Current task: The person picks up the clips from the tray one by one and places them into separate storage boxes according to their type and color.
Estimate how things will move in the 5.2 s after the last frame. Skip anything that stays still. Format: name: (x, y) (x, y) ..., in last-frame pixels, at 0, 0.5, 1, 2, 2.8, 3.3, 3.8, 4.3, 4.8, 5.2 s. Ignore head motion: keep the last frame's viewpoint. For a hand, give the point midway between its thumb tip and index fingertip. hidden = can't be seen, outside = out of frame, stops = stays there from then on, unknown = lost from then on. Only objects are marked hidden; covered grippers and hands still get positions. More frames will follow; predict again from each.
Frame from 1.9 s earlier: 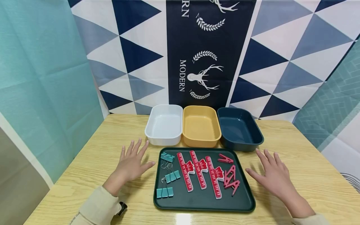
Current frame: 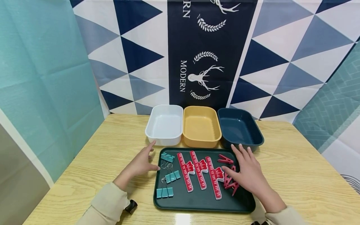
left hand: (163, 153) (165, 155) (167, 159) (166, 162) stops
right hand: (232, 156) (225, 156) unknown

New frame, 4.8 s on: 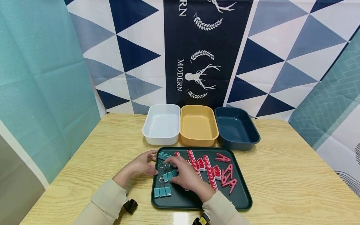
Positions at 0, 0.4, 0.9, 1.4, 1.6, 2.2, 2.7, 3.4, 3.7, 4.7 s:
teal binder clip: (170, 176) (170, 177) (169, 174) (169, 170) (169, 168) (170, 162) (169, 155) (167, 148) (167, 143) (165, 131)
right hand: (173, 171) (174, 173) (177, 172) (178, 167) (179, 165) (179, 159) (180, 152) (177, 145) (176, 141) (174, 130)

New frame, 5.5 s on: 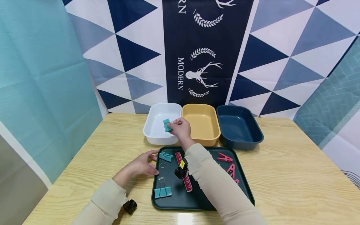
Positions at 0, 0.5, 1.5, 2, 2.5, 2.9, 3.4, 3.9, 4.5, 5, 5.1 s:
right hand: (176, 124) (177, 120) (176, 117) (179, 120) (178, 124) (178, 128) (178, 133) (174, 138) (167, 148) (166, 158) (167, 158)

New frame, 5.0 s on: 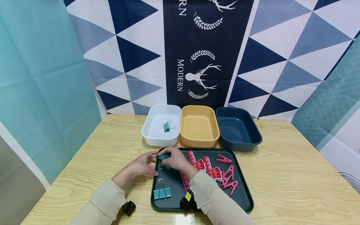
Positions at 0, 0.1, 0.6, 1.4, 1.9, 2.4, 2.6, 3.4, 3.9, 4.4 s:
teal binder clip: (164, 157) (164, 157) (164, 158) (163, 153) (162, 145) (163, 139) (164, 137) (168, 129) (167, 127) (167, 124)
right hand: (166, 159) (167, 159) (168, 154) (169, 145) (169, 137) (171, 134) (173, 132) (177, 125) (177, 124) (177, 120)

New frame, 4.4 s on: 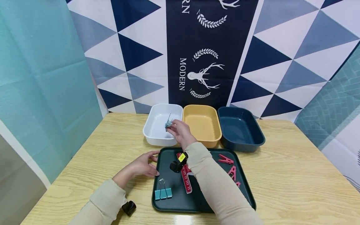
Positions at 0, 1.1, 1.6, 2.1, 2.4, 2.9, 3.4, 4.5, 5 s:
teal binder clip: (168, 124) (168, 124) (157, 130) stops
right hand: (178, 120) (185, 116) (184, 117) (182, 119) (182, 121) (180, 124) (178, 129) (173, 144) (170, 156)

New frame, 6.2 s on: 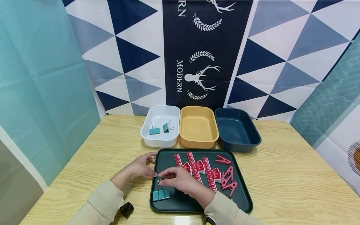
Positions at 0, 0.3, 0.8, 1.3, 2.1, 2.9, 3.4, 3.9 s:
teal binder clip: (161, 195) (161, 195) (163, 191) (161, 186) (163, 172) (164, 164) (162, 158) (162, 152)
right hand: (165, 179) (165, 185) (166, 180) (168, 173) (170, 161) (172, 153) (171, 148) (171, 142)

